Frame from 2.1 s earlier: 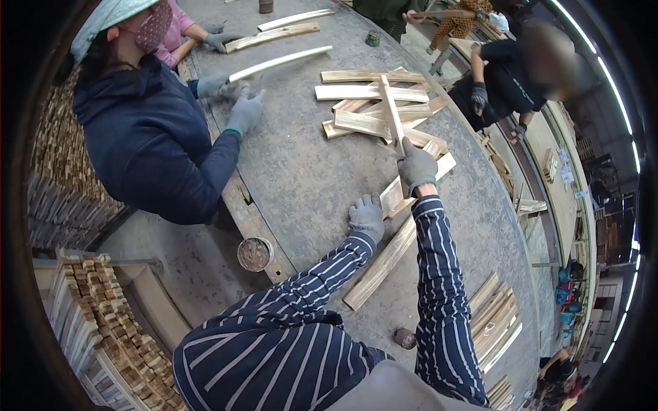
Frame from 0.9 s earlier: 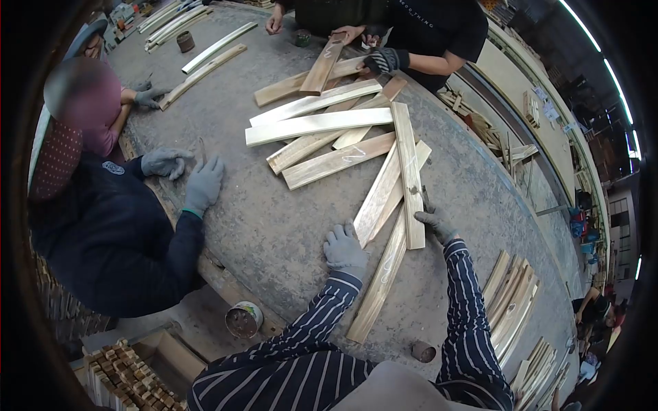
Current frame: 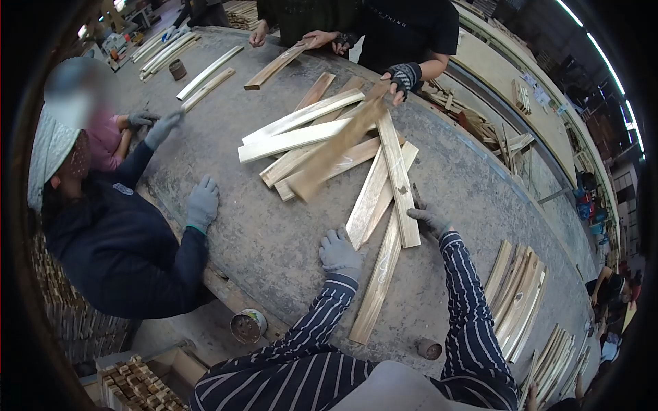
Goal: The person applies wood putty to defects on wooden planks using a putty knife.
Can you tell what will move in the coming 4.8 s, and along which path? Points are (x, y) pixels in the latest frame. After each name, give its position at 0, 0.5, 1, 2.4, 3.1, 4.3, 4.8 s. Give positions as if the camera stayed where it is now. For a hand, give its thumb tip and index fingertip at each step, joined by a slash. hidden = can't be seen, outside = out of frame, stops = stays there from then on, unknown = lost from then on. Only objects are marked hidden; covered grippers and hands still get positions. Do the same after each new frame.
putty knife: (416, 195) (417, 195) (418, 195) hidden (429, 326) hidden hidden
pale plank with dark knot: (399, 177) (401, 179) (403, 184) (512, 309) (487, 331) stops
tan streaked plank: (378, 277) (378, 277) (378, 277) (378, 277) (372, 295) (481, 307) (497, 312)
cream wooden plank: (367, 197) (367, 197) (367, 197) (367, 197) (367, 197) (367, 197) (360, 243)
left hand: (364, 247)/(337, 227) (364, 249)/(340, 227) (365, 246)/(340, 226) (371, 303)/(354, 272) (364, 353)/(366, 344) (371, 304)/(358, 287) (348, 306)/(350, 295)
right hand: (409, 213)/(402, 205) (409, 214)/(403, 205) (409, 215)/(401, 203) (508, 335)/(504, 329) (425, 338)/(423, 331) (483, 325)/(485, 314) (495, 328)/(503, 323)

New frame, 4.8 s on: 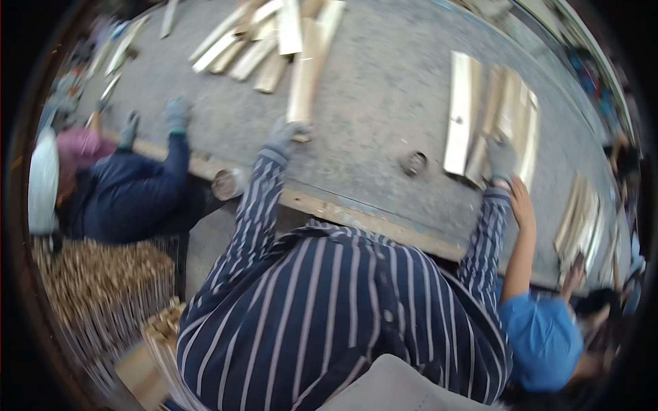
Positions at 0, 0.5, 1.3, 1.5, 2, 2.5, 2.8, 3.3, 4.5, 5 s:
putty knife: hidden hidden hidden hidden (361, 146) (327, 157) (328, 162) (334, 158) (328, 153) hidden
cream wooden plank: (303, 77) (337, 78) (485, 115) (478, 118) stops
pale plank with reddish patch: (326, 36) (326, 36) (320, 43) (328, 57) (342, 105) (344, 113) (343, 115) (345, 117) (346, 117) (348, 134)
left hand: (302, 125)/(304, 119) (328, 148)/(328, 131) (314, 89)/(295, 72) (322, 109)/(302, 89) (324, 167)/(310, 153) (333, 176)/(336, 161) (335, 177)/(338, 166) (339, 181)/(341, 169) (334, 181)/(336, 170) (317, 198)/(300, 165)
right hand: (486, 135)/(497, 134) (535, 164)/(536, 168) (487, 119)/(497, 116) (484, 127)/(492, 124) (364, 159)/(360, 156) (350, 174)/(334, 151) (353, 180)/(336, 158) (357, 179)/(345, 158) (348, 171)/(335, 155) (357, 176)/(356, 178)

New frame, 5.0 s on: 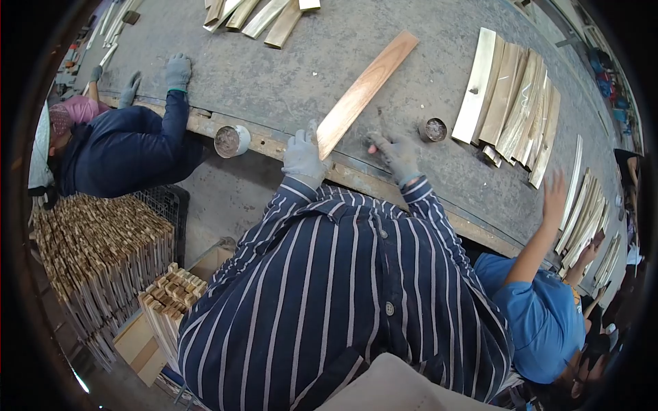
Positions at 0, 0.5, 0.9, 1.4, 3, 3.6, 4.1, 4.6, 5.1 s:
putty knife: hidden hidden hidden hidden (454, 216) (360, 80) (333, 77) (328, 76) (340, 84)
pale plank with reddish patch: (364, 92) (440, 69) (497, 71) stops
plank with white and tan faces: (309, 5) (309, 5) outside (371, 47) (506, 98) stops
brown plank with knot and chalk squiggle: hidden hidden outside outside outside (319, 104) (310, 107) (306, 105) (309, 101)
left hand: (327, 158)/(311, 121) (334, 91)/(313, 69) outside (349, 75)/(363, 83) (300, 8)/outside (297, 172)/(281, 135) (289, 179)/(272, 139) (285, 178)/(269, 138) (284, 172)/(282, 149)
right hand: (373, 137)/(370, 139) (442, 103)/(440, 97) (481, 115)/(479, 107) (451, 223)/(444, 224) (452, 221)/(443, 223) (371, 90)/(364, 77) (350, 91)/(337, 77) (348, 90)/(334, 77) (352, 93)/(342, 83)

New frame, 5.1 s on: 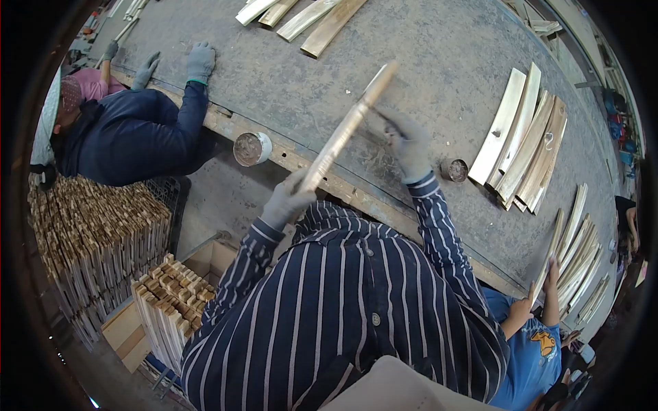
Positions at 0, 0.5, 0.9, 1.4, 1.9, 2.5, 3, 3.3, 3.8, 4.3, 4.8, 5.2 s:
putty knife: (378, 113) (374, 120) (360, 109) (360, 102) (360, 109) (368, 108) (364, 111) (374, 104) (367, 119) (438, 100) (468, 105) (475, 108)
brown plank with knot and chalk squiggle: (347, 127) (335, 143) (333, 141) (332, 138) (332, 138) (333, 138) (333, 139) (333, 140) (343, 132) (390, 133) (413, 140) (423, 139)
left hand: (308, 194)/(308, 169) (295, 172)/(319, 181) (294, 172)/(315, 182) (291, 170)/(311, 181) (292, 170)/(312, 181) (292, 170)/(312, 181) (293, 171)/(313, 182) (292, 171)/(313, 181) (307, 186)/(316, 185) (335, 198)/(340, 189) (353, 199)/(354, 193) (362, 200)/(363, 190)
right hand: (389, 125)/(381, 113) (387, 116)/(384, 105) (377, 123)/(367, 109) (383, 119)/(370, 105) (382, 125)/(371, 112) (390, 123)/(377, 108) (386, 129)/(376, 117) (390, 118)/(379, 104) (386, 140)/(380, 126) (451, 127)/(449, 109) (472, 134)/(474, 118) (479, 136)/(482, 120)

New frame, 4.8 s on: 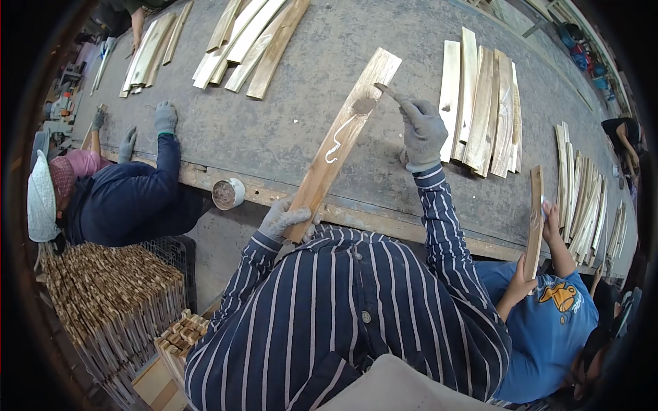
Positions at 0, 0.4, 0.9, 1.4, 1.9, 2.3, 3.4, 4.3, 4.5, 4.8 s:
putty knife: (388, 91) (395, 91) (429, 141) (419, 157) (366, 131) (358, 134) (337, 153) (431, 135) (425, 148) (424, 133)
brown plank with knot and chalk squiggle: (341, 142) (349, 138) (347, 153) (343, 165) (332, 165) (330, 161) (313, 154) (294, 137) stops
brown plank with chalk mark: (275, 48) (275, 48) (275, 48) (275, 48) (275, 48) (275, 48) (275, 48) (323, 107) (338, 138) (358, 130)
left hand: (309, 211)/(314, 206) (317, 209)/(322, 201) (314, 199)/(323, 203) (303, 194)/(323, 206) (289, 202)/(309, 216) (287, 201)/(307, 213) (282, 196)/(300, 204) (289, 131)/(324, 133) (306, 163)/(340, 167) (343, 166)/(352, 157)
right hand: (403, 115)/(397, 100) (410, 114)/(404, 99) (434, 150)/(429, 142) (430, 157)/(430, 158) (384, 143)/(381, 135) (378, 149)/(369, 136) (362, 161)/(352, 151) (445, 144)/(444, 140) (440, 150)/(440, 146) (438, 144)/(439, 142)

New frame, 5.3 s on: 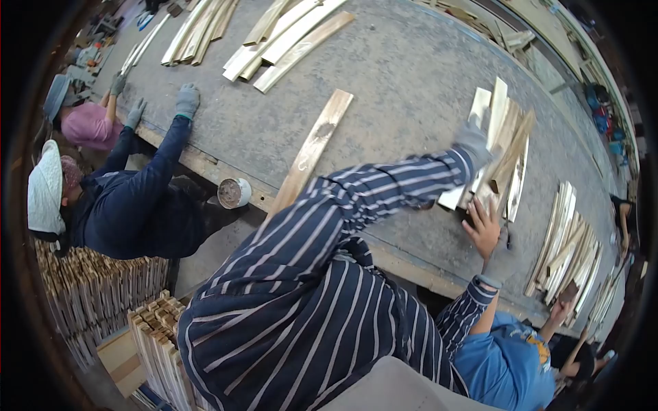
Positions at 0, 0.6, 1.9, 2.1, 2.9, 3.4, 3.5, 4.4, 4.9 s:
putty knife: (441, 172) (443, 163) (442, 102) (452, 119) hidden hidden hidden hidden (452, 159)
brown plank with chalk mark: (511, 152) (502, 166) stops
pale plank with round filled knot: (301, 50) (337, 57) (432, 88) (443, 103) (519, 151) (521, 164) (521, 164) hidden hidden
light wooden plank: (265, 23) (265, 23) (265, 23) (265, 23) (265, 23) (361, 30) (368, 30) (524, 162) (524, 162)
brown knotted plank: hidden hidden hidden hidden hidden hidden (355, 35) (417, 88) (430, 134)
left hand: (491, 143)/(475, 109) (331, 86)/(328, 82) (395, 149)/(397, 144) (406, 167)/(406, 160) (302, 51)/(280, 46) (332, 68)/(323, 62) (323, 69)/(315, 62) (386, 141)/(386, 107) (386, 169)/(402, 168)
right hand: (507, 226)/(492, 199) (447, 177)/(447, 175) (431, 108)/(426, 114) (434, 120)/(429, 129) (523, 154)/(528, 156) (365, 74)/(386, 70) (375, 72)/(387, 75) (521, 199)/(517, 195) (461, 185)/(463, 166)

